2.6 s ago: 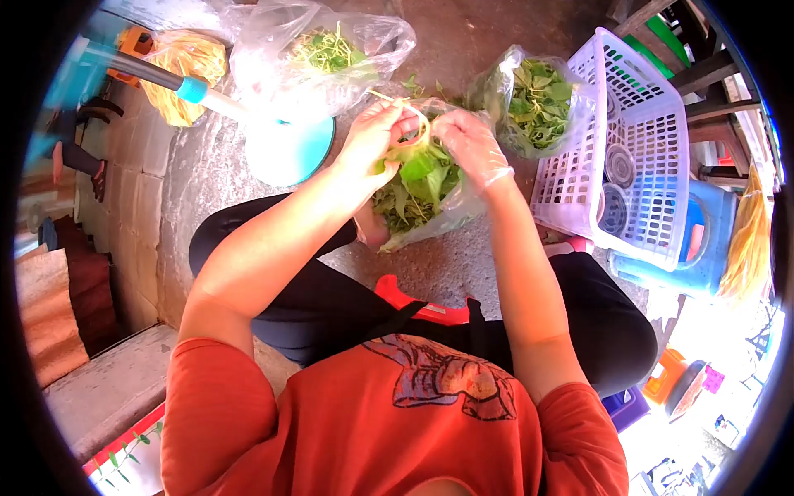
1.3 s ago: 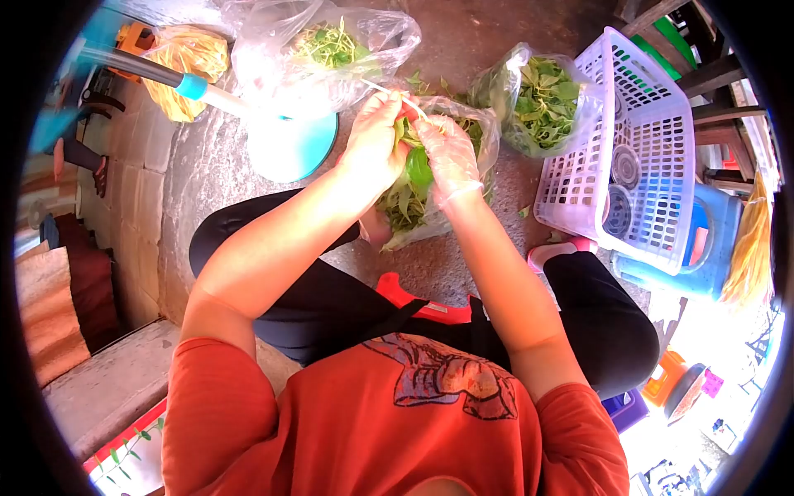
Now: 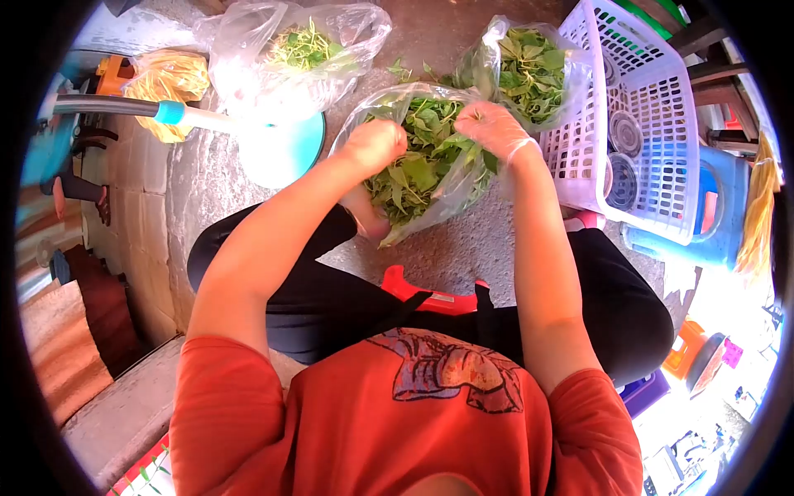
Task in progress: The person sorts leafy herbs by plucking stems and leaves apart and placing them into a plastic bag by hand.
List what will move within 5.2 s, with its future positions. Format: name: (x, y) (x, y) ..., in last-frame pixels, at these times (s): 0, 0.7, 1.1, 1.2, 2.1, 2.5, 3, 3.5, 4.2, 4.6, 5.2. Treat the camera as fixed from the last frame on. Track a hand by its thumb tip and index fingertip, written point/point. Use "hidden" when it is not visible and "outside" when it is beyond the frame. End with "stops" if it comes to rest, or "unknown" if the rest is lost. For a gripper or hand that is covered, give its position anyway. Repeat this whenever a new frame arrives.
large clear plastic bag of leafy herbs: (419, 161) (407, 190) stops
bunch of green herb leaves: (478, 146) (483, 142) (421, 145) (425, 148) (479, 120) (433, 137) (460, 121) (467, 124) (430, 132) (450, 123) (418, 140)
left hand: (398, 150)/(400, 148) (399, 184)/(406, 172) (422, 135)/(419, 133) (426, 126)/(427, 125) (404, 131)/(398, 127) (402, 141)/(407, 131) (419, 144)/(420, 134) (439, 154)/(435, 142) (415, 125)/(420, 137) (397, 114)/(409, 126) (397, 110)/(409, 119)
right hand: (457, 126)/(461, 124) (468, 106)/(471, 103) (429, 143)/(431, 119) (437, 133)/(443, 116) (480, 119)/(488, 116) (442, 144)/(453, 126) (459, 109)/(454, 113) (468, 105)/(464, 109) (446, 128)/(437, 111) (469, 111)/(468, 100) (435, 138)/(422, 121)

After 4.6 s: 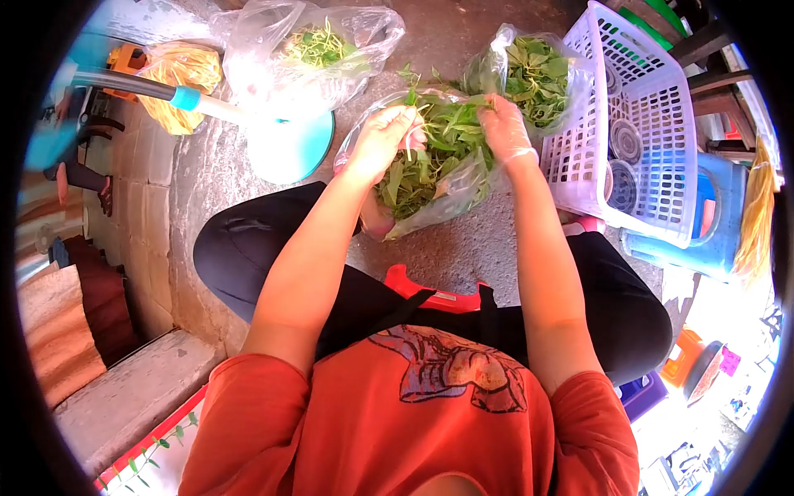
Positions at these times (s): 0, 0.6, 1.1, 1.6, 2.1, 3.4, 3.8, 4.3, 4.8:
bunch of green herb leaves: (459, 122) (429, 136) (434, 131) (447, 119) (450, 137) (546, 66) hidden hidden hidden
left hand: (410, 110)/(420, 123) (410, 107)/(421, 116) (424, 119)/(423, 126) (428, 111)/(429, 118) (425, 113)/(428, 130) (457, 26)/(429, 20) (502, 45)/(502, 47) (498, 52)/(498, 49) (502, 50)/(503, 44)
right hand: (477, 111)/(476, 101) (445, 135)/(433, 118) (450, 130)/(442, 113) (465, 114)/(461, 102) (464, 126)/(436, 108) (558, 58)/(561, 54) (487, 86)/(487, 77) (528, 62)/(521, 44) (532, 52)/(534, 50)

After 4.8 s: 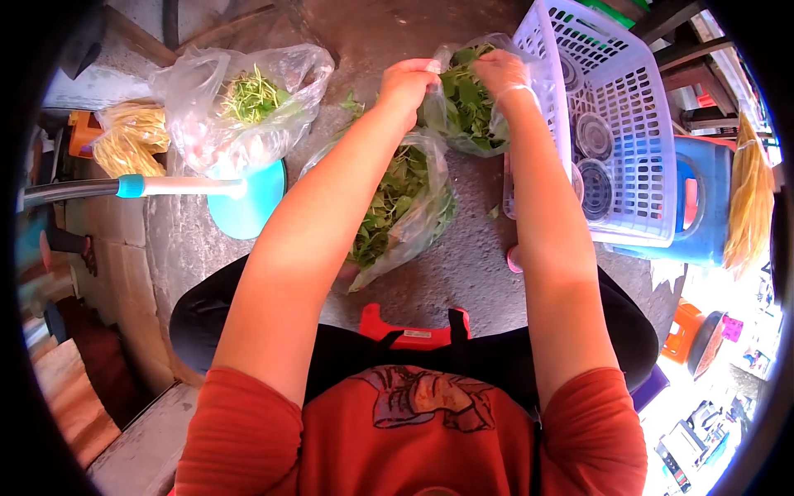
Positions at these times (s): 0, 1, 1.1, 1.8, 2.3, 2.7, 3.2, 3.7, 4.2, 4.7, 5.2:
large clear plastic bag of leafy herbs: (397, 205) (397, 205) (397, 205) (367, 206) (342, 255) stops
bunch of long green herb leaves: hidden hidden hidden hidden hidden (381, 167) (372, 186) (370, 191) (368, 189) (353, 225) (346, 245)
thin pale herb stem: hidden hidden hidden hidden hidden (365, 185) (351, 178) (338, 173) (346, 169) (307, 165) (292, 166)
left hand: (437, 73)/(438, 64) (417, 99)/(420, 97) (425, 102)/(436, 93) (457, 283)/(445, 255) (390, 213)/(387, 211) (361, 196)/(360, 195) (355, 194)/(360, 188) (339, 187)/(331, 178) (349, 190)/(348, 186) (316, 176)/(318, 175) (302, 175)/(309, 168)
right hand: (474, 66)/(478, 62) (466, 115)/(466, 112) (463, 99)/(460, 95) (460, 98)/(469, 80) (394, 191)/(390, 189) (426, 195)/(426, 193) (416, 131)/(410, 126) (379, 173)/(378, 168) (371, 161)/(374, 159) (346, 178)/(346, 184) (318, 205)/(314, 201)

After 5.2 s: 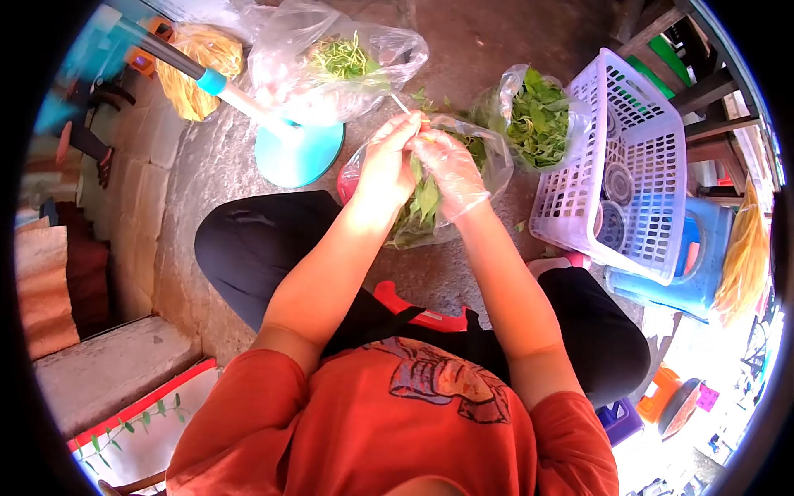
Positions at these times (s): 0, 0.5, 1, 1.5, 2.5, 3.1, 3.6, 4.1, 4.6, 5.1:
bunch of long green herb leaves: (424, 186) (503, 148) (480, 187) (492, 218) (489, 177) (480, 186) (465, 197) (522, 120) (525, 116) (509, 119)
thin pale herb stem: hidden hidden hidden hidden (448, 148) (463, 127) (449, 61) hidden hidden hidden
left hand: (408, 117)/(414, 115) (351, 42)/(345, 44) (437, 218)/(430, 209) (462, 283)/(459, 278) (441, 161)/(437, 160) (462, 143)/(456, 148) (457, 89)/(448, 95) (337, 29)/(334, 37) (452, 202)/(453, 186) (432, 160)/(431, 158)
right hand: (416, 143)/(410, 141) (517, 119)/(504, 121) (479, 160)/(480, 163) (482, 196)/(485, 198) (483, 147)/(480, 154) (482, 161)/(478, 161) (456, 143)/(455, 143) (539, 75)/(532, 79) (524, 71)/(516, 71) (512, 84)/(507, 80)

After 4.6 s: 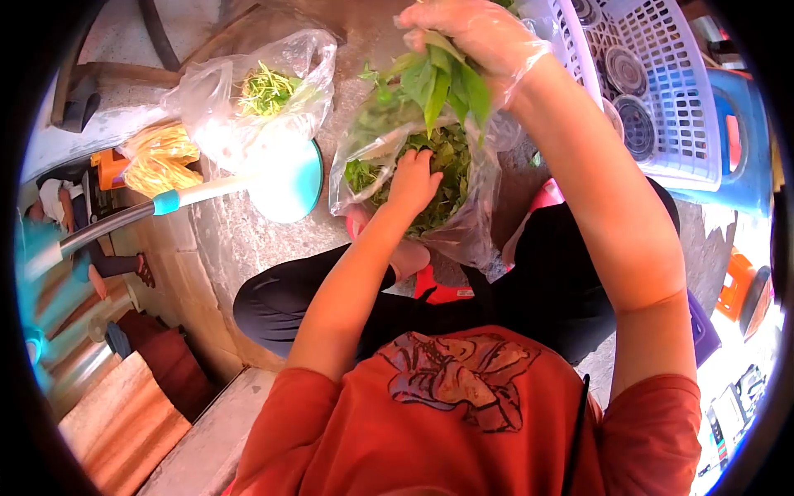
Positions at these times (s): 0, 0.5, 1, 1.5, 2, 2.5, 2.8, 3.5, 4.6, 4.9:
bunch of long green herb leaves: (444, 81) (434, 87) (427, 165) (431, 99) (454, 73) (432, 106) (449, 79) (469, 82) (437, 185) (412, 142)
thin pale herb stem: hidden hidden hidden hidden hidden hidden hidden hidden (400, 162) (352, 149)
left hand: (443, 178)/(437, 160) (381, 172)/(380, 169) (370, 161)/(369, 153) (417, 172)/(425, 163) (437, 136)/(436, 131) (402, 125)/(407, 116) (455, 202)/(446, 197) (372, 184)/(374, 180) (383, 170)/(392, 164) (345, 156)/(353, 148)
right hand: (406, 25)/(399, 29) (410, 44)/(405, 40) (388, 150)/(395, 130) (396, 73)/(402, 60) (429, 38)/(438, 30) (416, 93)/(421, 59) (422, 57)/(433, 45) (443, 37)/(437, 32) (412, 166)/(408, 139) (395, 118)/(408, 101)

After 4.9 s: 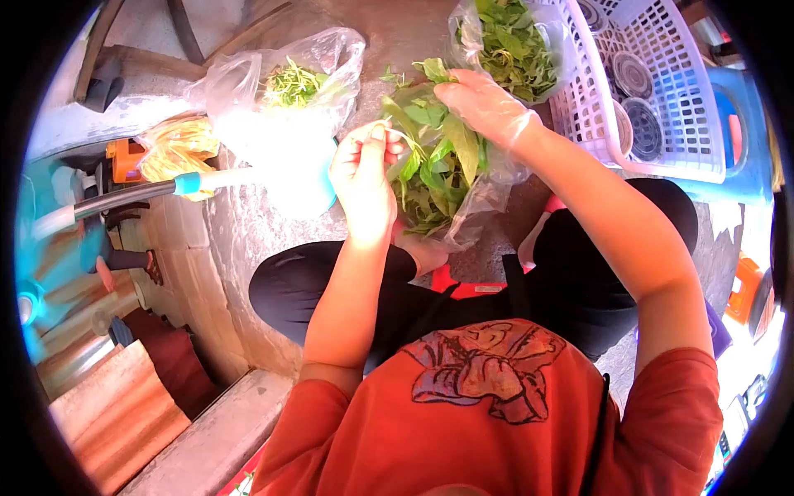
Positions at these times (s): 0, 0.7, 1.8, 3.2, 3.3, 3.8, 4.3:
bunch of long green herb leaves: (440, 124) (431, 118) (461, 74) (436, 160) (441, 159) (437, 153) (434, 156)
thin pale herb stem: (386, 125) (340, 98) hidden hidden hidden hidden hidden
thin pale herb stem: hidden hidden (441, 147) (390, 97) (401, 98) (375, 107) (370, 94)
left hand: (379, 131)/(387, 125) (323, 104)/(330, 98) (415, 147)/(417, 138) (407, 117)/(401, 109) (409, 114)/(405, 107) (390, 105)/(389, 103) (390, 102)/(388, 103)
right hand: (427, 97)/(436, 89) (443, 85)/(441, 83) (463, 32)/(460, 39) (417, 111)/(409, 124) (417, 114)/(408, 125) (429, 113)/(417, 115) (417, 132)/(409, 134)

